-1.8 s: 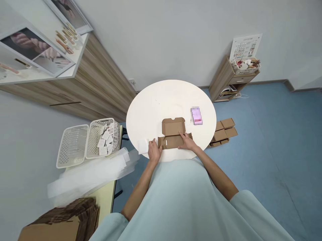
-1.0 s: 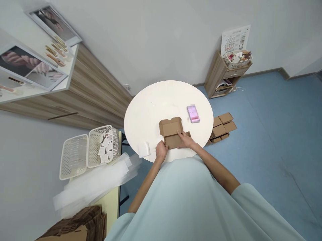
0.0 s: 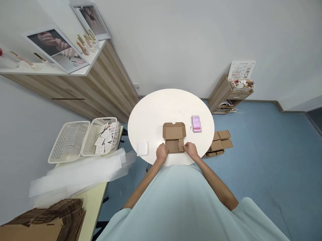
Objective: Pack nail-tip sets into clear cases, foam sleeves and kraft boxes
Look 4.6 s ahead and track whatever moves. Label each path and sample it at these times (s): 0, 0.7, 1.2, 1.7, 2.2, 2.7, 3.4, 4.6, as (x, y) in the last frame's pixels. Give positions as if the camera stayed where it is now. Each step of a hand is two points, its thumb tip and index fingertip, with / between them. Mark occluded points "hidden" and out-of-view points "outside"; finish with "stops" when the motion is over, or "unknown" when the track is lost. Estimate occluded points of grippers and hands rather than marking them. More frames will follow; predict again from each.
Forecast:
white foam-sleeved packet: (143, 148) (143, 148) (144, 148) (165, 141) (176, 144) (175, 145) (175, 145) hidden
left hand: (165, 149)/(166, 148) (166, 148)/(165, 148) (146, 150)/(138, 151) (162, 143)/(161, 138) (172, 143)/(169, 138) (172, 148)/(174, 145) (165, 134)/(161, 129) (167, 153)/(165, 143)
right hand: (184, 145)/(184, 149) (184, 145)/(185, 147) (184, 147)/(186, 152) (178, 140)/(179, 134) (180, 141)/(181, 139) (179, 147)/(178, 143) (185, 133)/(187, 130) (185, 153)/(185, 143)

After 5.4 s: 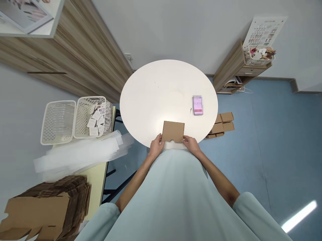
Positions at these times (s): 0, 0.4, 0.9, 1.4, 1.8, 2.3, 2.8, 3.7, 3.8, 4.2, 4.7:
kraft cardboard box: (174, 132) (173, 129) (173, 129) (173, 132) (173, 132) (174, 133) (171, 142) (211, 137) (220, 135) (239, 130) (234, 124)
left hand: (163, 140)/(162, 133) (162, 138)/(163, 131) (163, 133)/(163, 131) (163, 134)/(162, 130) (164, 134)/(163, 130) (165, 135)/(163, 131) (162, 148)/(162, 143) (203, 142)/(202, 140) (213, 141)/(211, 139) (237, 137)/(234, 134) (234, 131)/(231, 129)
right hand: (183, 141)/(179, 138) (184, 138)/(181, 135) (183, 133)/(181, 130) (183, 132)/(183, 127) (183, 131)/(182, 127) (182, 132)/(184, 129) (177, 149)/(179, 148) (225, 145)/(223, 144) (234, 141)/(231, 141) (253, 133)/(251, 134) (243, 126)/(243, 128)

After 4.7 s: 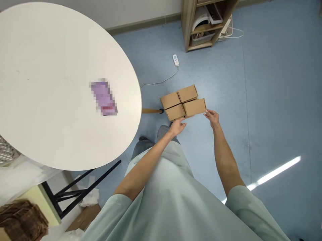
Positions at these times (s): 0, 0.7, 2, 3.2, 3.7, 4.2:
left hand: (186, 123)/(186, 118) (175, 125)/(175, 120) (89, 135)/(97, 134) outside outside outside
right hand: (205, 110)/(207, 111) (197, 109)/(198, 110) (98, 134)/(102, 136) outside outside outside

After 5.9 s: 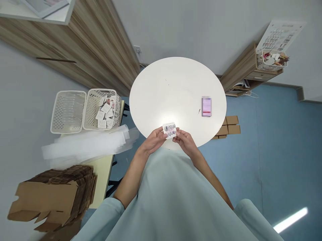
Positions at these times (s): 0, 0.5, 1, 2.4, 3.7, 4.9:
white card of nail tips: (170, 131) (153, 130) (144, 128) (140, 129) (148, 125) (150, 131)
left hand: (168, 134)/(174, 127) (158, 134)/(159, 124) (143, 129)/(144, 126) (140, 129)/(141, 126) (146, 128)/(145, 122) (151, 125)/(152, 124)
right hand: (176, 132)/(175, 136) (156, 138)/(158, 138) (151, 132)/(154, 135) (150, 131)/(154, 135) (158, 122)/(160, 127) (159, 137)/(162, 138)

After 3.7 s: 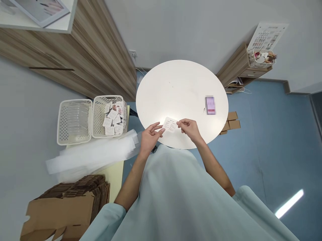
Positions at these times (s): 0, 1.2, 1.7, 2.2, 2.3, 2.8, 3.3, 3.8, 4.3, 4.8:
white card of nail tips: (170, 125) (173, 131) (177, 129) (163, 128) (159, 127) (147, 131) (151, 130) (152, 129) stops
left hand: (165, 129)/(161, 123) (172, 125)/(170, 124) (173, 130)/(173, 131) (158, 131)/(159, 132) (156, 132)/(156, 132) (142, 131)/(143, 129) (137, 132)/(137, 131) (110, 145)/(111, 142) (76, 139)/(65, 136) (77, 134)/(60, 132)
right hand: (176, 122)/(178, 126) (180, 136)/(180, 136) (184, 126)/(183, 129) (164, 125)/(166, 125) (158, 126)/(161, 123) (144, 131)/(146, 125) (150, 134)/(148, 125) (135, 134)/(131, 124) (108, 137)/(103, 127) (107, 137)/(104, 126)

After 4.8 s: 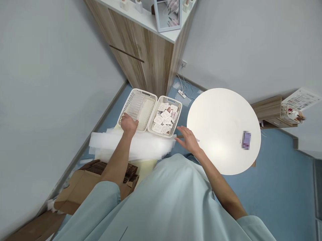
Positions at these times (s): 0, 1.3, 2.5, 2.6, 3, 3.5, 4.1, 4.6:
white card of nail tips: (197, 141) (197, 141) (197, 141) (197, 141) (197, 141) (197, 140) (215, 147) (246, 155)
clear hinged plastic case: (131, 118) (234, 157) (241, 161) (240, 159) (221, 156) (196, 153) (209, 150) (233, 155)
left hand: (137, 121)/(126, 114) (238, 163)/(231, 151) (237, 164)/(233, 152) (236, 164)/(232, 151) (222, 162)/(218, 150) (196, 159)/(191, 148) (208, 153)/(206, 145) (231, 157)/(229, 149)
right hand: (176, 138)/(175, 127) (236, 165)/(233, 157) (251, 156)/(246, 156) (249, 155)/(244, 155) (228, 145)/(223, 144) (197, 143)/(199, 138) (217, 147)/(217, 146) (249, 156)/(247, 154)

